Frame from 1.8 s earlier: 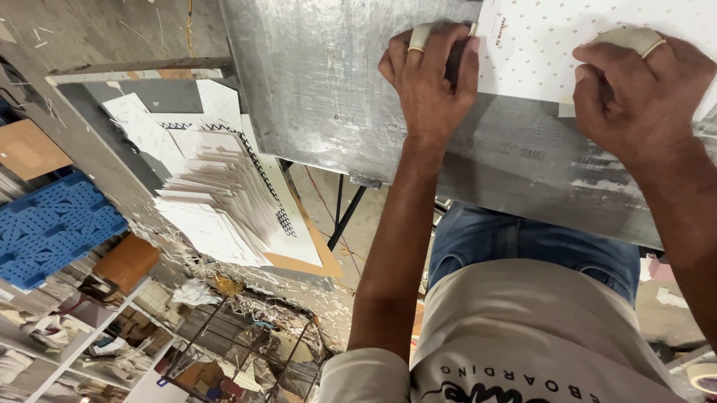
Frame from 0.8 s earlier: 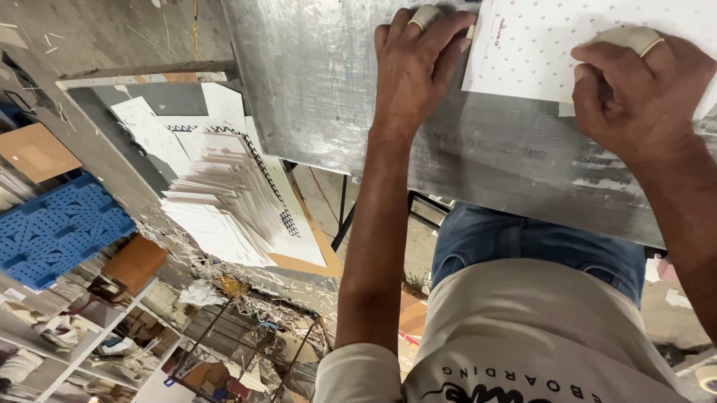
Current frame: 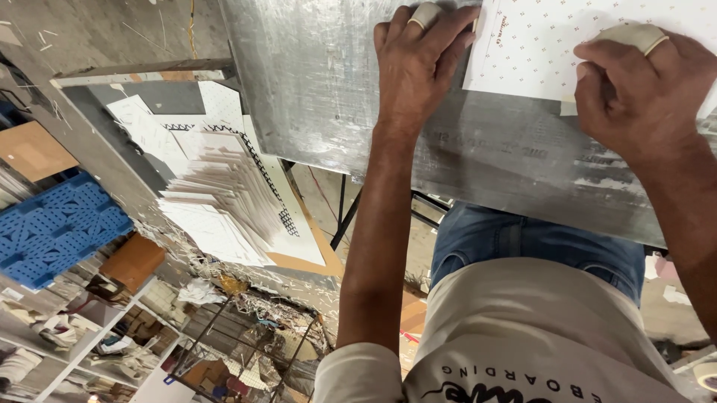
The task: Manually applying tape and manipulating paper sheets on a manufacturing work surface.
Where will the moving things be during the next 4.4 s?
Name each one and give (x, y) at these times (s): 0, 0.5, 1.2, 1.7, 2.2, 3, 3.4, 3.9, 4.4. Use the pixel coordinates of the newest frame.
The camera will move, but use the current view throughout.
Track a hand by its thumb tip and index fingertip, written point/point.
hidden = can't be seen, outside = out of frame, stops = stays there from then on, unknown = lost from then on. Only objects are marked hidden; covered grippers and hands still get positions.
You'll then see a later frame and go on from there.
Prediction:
small white tape strip: (475, 27) (477, 27) (480, 27) (476, 25) (468, 29) (464, 36) (462, 48) (489, 89) (598, 177)
left hand: (475, 37)/(472, 11) (472, 34)/(469, 20) (475, 42)/(468, 17) (475, 37)/(472, 12) (460, 41)/(456, 18) (457, 47)/(454, 24) (453, 59)/(453, 39) (476, 105)/(478, 88) (585, 199)/(595, 176)
right hand: (593, 64)/(591, 55) (594, 66)/(595, 60) (593, 63)/(592, 53) (595, 65)/(591, 56) (592, 64)/(591, 56) (590, 65)/(588, 59) (599, 71)/(591, 62) (594, 70)/(592, 57) (612, 174)/(612, 164)

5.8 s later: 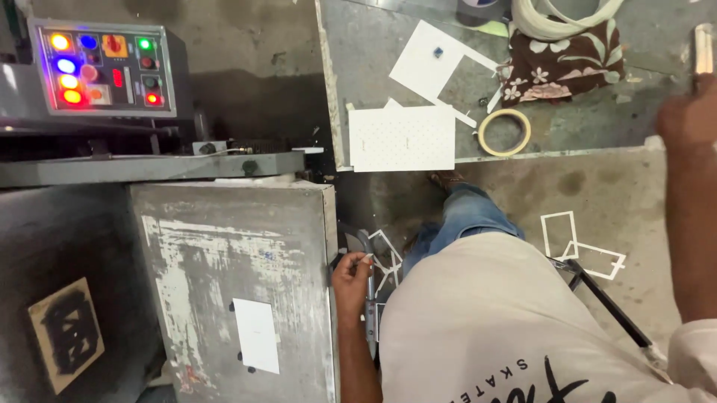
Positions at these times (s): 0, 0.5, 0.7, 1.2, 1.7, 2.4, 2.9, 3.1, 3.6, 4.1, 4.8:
small white tape strip: (369, 257) (337, 303) (325, 320) (322, 326) (319, 331) (314, 339) (315, 340) (315, 340) (318, 335) (322, 329) (324, 326)
green and silver utility knife: (704, 58) (563, 153) (511, 188) (393, 268) (338, 317) (336, 323) (331, 327) (331, 325) (332, 325) (336, 322) (342, 320)
left hand: (367, 260)/(366, 257) (340, 279)/(339, 275) (330, 313)/(326, 310) (323, 328)/(323, 328) (327, 337)/(317, 333) (319, 343)/(313, 343) (320, 343)/(313, 344) (320, 342)/(314, 343) (320, 339)/(318, 342) (323, 334)/(322, 338) (326, 331)/(324, 336)

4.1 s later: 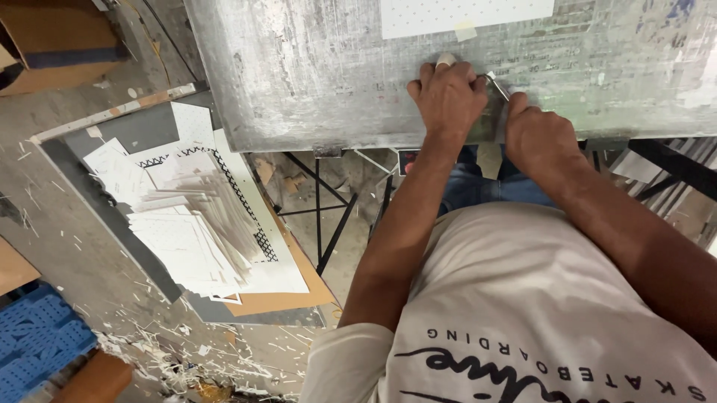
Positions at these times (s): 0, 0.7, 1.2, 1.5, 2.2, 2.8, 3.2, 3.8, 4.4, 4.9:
small white tape strip: (488, 77) (489, 76) (490, 74) (490, 73) (488, 75) (488, 75) (488, 74) (492, 71) (337, 103) (395, 119)
green and silver utility knife: (501, 92) (504, 98) (517, 96) (561, 79) (510, 90) (504, 87) (498, 92) (527, 106) (521, 67) (517, 75)
left hand: (478, 83)/(469, 84) (478, 83)/(469, 84) (479, 80)/(468, 83) (481, 82)/(470, 85) (480, 80)/(469, 84) (481, 80)/(470, 85) (482, 77)/(469, 82) (480, 79)/(471, 81) (343, 102)/(341, 110) (390, 118)/(388, 121)
right hand: (519, 125)/(525, 112) (524, 132)/(530, 122) (528, 122)/(538, 105) (557, 111)/(571, 97) (521, 112)/(530, 97) (524, 119)/(528, 105) (516, 122)/(520, 112) (545, 134)/(548, 123) (504, 108)/(507, 95) (514, 96)/(522, 78)

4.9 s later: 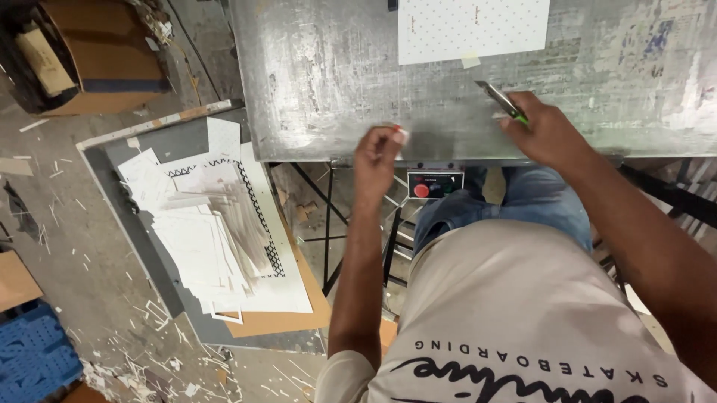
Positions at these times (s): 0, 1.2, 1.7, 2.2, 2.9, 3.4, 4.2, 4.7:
small white tape strip: (400, 137) (648, 139) (657, 153) (550, 180) (486, 132) (584, 48) outside outside
green and silver utility knife: (506, 104) outside hidden hidden hidden hidden outside outside
left hand: (396, 135)/(394, 138) (651, 140)/(653, 134) (655, 151)/(657, 138) (548, 182)/(551, 163) (484, 133)/(482, 134) (577, 43)/(569, 49) outside outside
right hand: (504, 121)/(510, 108) outside outside (557, 191)/(555, 177) (491, 135)/(489, 133) (621, 48)/(614, 52) outside outside

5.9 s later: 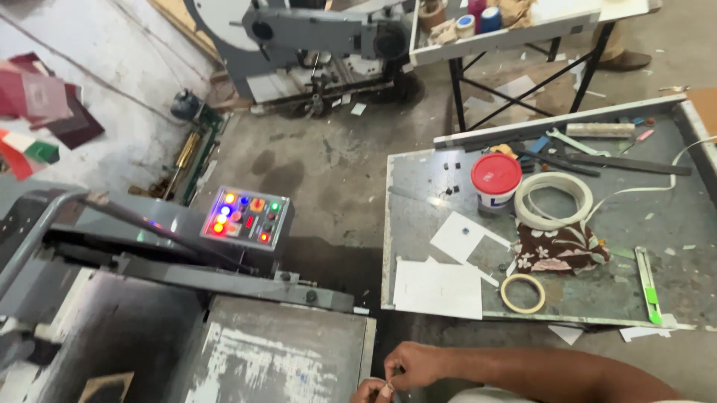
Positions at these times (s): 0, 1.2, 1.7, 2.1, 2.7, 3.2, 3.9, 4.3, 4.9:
small white tape strip: (389, 384) outside outside outside outside outside outside hidden hidden
left hand: (387, 386)/(385, 390) outside outside outside outside outside outside outside outside
right hand: (393, 388)/(394, 387) outside outside outside outside outside outside stops

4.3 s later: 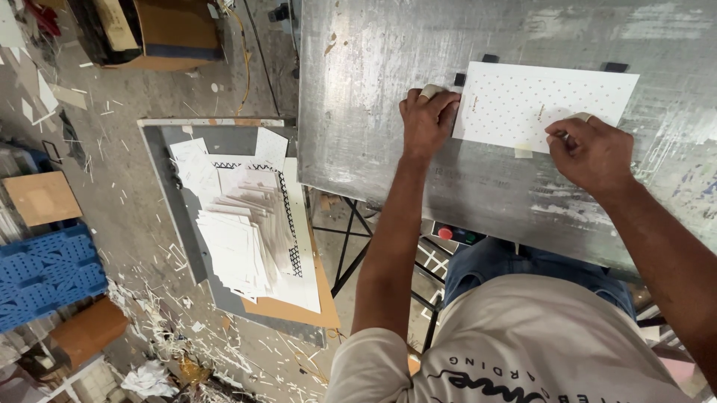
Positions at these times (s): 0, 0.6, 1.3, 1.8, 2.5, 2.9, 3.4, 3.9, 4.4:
left hand: (456, 105)/(458, 98) (454, 108)/(458, 97) (452, 112)/(456, 98) (451, 113)/(457, 99) (451, 116)/(455, 99) (454, 117)/(455, 99) (494, 150)/(500, 127) (496, 153)/(495, 122) (496, 153)/(495, 123)
right hand: (552, 136)/(554, 134) (553, 137)/(553, 133) (552, 139)/(552, 135) (552, 140)/(552, 137) (550, 141)/(551, 136) (550, 140)/(551, 135) (549, 141)/(549, 134) (514, 107)/(518, 92) (504, 105)/(516, 65)

